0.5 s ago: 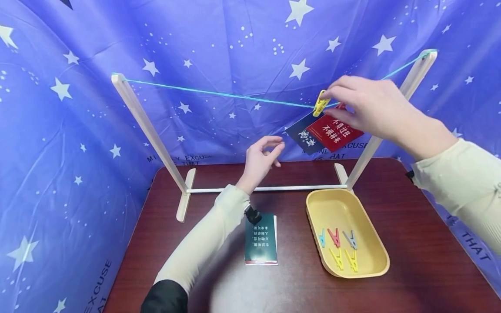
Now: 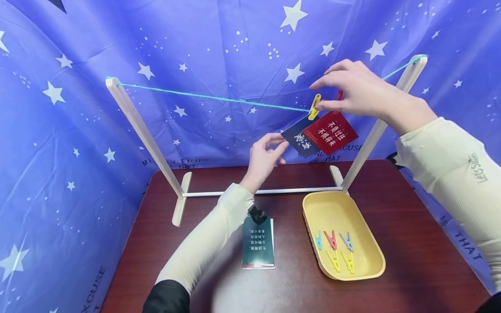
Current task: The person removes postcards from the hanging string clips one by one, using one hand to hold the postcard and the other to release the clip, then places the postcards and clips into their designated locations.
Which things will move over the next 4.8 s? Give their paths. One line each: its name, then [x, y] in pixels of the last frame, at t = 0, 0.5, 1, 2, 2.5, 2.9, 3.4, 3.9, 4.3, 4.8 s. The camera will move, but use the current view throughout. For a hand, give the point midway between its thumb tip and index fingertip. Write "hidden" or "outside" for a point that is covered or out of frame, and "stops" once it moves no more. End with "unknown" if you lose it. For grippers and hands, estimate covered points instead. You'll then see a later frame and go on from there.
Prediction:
blue postcard: [303, 137] [303, 138] [303, 141] [301, 141] [298, 145] [292, 148] [288, 149] [288, 150] stops
yellow clothespin: [315, 107] [315, 107] [315, 109] [314, 107] [316, 104] [317, 103] stops
left hand: [294, 139] [294, 138] [295, 142] [292, 144] [286, 147] [280, 151] [276, 152] [276, 153] [274, 155] [273, 156]
right hand: [324, 97] [325, 98] [325, 99] [326, 100] [329, 99] [331, 98] [332, 95] [335, 92] [335, 91] [332, 96]

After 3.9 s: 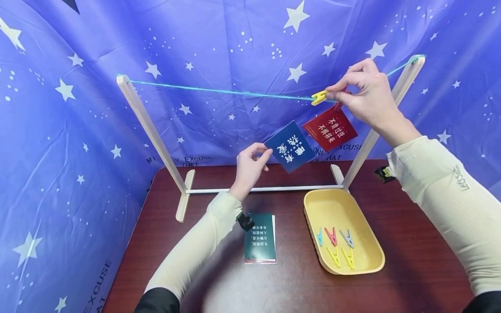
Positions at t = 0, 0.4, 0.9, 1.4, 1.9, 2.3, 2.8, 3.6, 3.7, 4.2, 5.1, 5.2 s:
blue postcard: [290, 147] [289, 149] [288, 150] [284, 152] [283, 156] [282, 162] [278, 170] [274, 181] [274, 183] [271, 192] [266, 209] [265, 211]
yellow clothespin: [320, 97] [320, 96] [319, 98] [320, 99] [321, 105] [324, 119] [327, 139] [325, 164] [326, 165] [326, 178] [324, 194] [323, 195]
left hand: [278, 150] [277, 152] [275, 153] [273, 156] [271, 159] [269, 164] [266, 170] [261, 177] [261, 179] [259, 185] [255, 197] [255, 198]
right hand: [336, 91] [336, 90] [333, 94] [335, 98] [337, 104] [340, 119] [342, 139] [337, 164] [338, 166] [335, 177] [330, 190] [330, 191]

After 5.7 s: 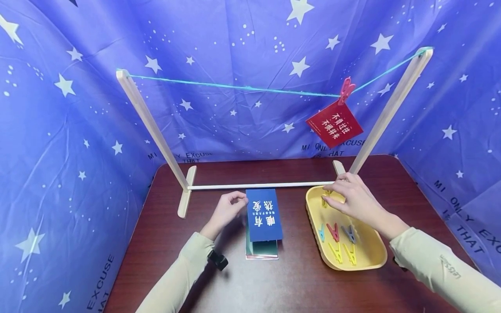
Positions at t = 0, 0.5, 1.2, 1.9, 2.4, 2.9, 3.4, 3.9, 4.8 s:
blue postcard: [264, 215] [262, 223] [260, 228] [261, 230] stops
yellow clothespin: [326, 199] [327, 205] [328, 209] [322, 212] [321, 210] [318, 212] [316, 214] stops
left hand: [254, 201] [253, 209] [252, 214] [254, 216] [254, 219] [254, 218] stops
right hand: [331, 195] [332, 200] [333, 204] [327, 205] [326, 203] [324, 209] stops

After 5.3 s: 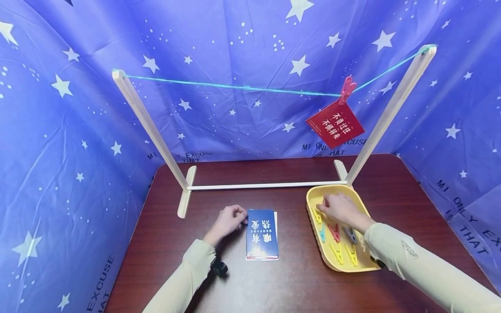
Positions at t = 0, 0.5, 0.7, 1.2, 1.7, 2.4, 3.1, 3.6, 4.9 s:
left hand: [253, 216] [258, 209] [261, 203] [275, 187] [286, 166] [299, 145] [308, 137] [312, 135] [321, 122]
right hand: [328, 209] [331, 204] [333, 202] [331, 189] [339, 162] [349, 122] [361, 82] [359, 80] [358, 84]

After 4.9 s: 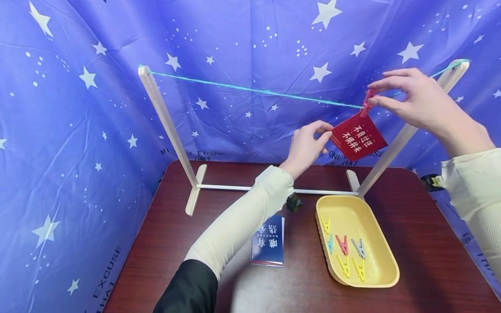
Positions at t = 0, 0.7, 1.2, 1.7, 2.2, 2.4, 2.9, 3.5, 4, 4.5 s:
red postcard: [359, 136] [358, 136] [353, 139] [347, 141] [345, 143] [344, 144] [341, 146] [336, 151] [334, 158] [330, 163]
red clothespin: [367, 103] [368, 104] [367, 110] [369, 104] [369, 97] [370, 97] [372, 91] [367, 104] [366, 121] [363, 134]
left hand: [340, 130] [339, 131] [337, 132] [331, 134] [329, 135] [327, 137] [325, 138] [320, 143] [319, 149] [313, 151]
right hand: [382, 94] [381, 101] [385, 104] [389, 100] [390, 91] [392, 91] [392, 83] [390, 99] [387, 118] [381, 132]

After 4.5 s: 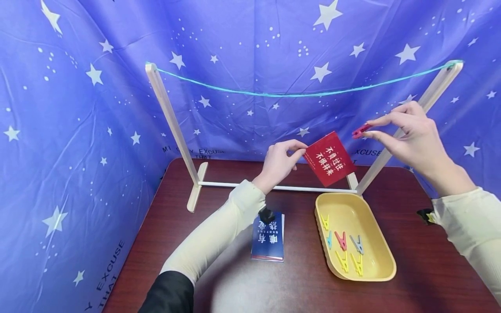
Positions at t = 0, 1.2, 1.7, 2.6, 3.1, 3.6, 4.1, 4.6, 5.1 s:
red postcard: [330, 160] [311, 178] [305, 183] [292, 194] [287, 200] [283, 203] [279, 206] [276, 212] [275, 217]
red clothespin: [362, 131] [355, 154] [351, 163] [346, 177] [345, 186] [343, 193] [343, 200] [344, 205] [345, 210]
left hand: [313, 149] [301, 158] [294, 162] [283, 169] [278, 174] [275, 178] [272, 182] [269, 188] [269, 192]
right hand: [379, 129] [366, 152] [362, 160] [356, 173] [355, 181] [352, 188] [351, 196] [352, 201] [352, 204]

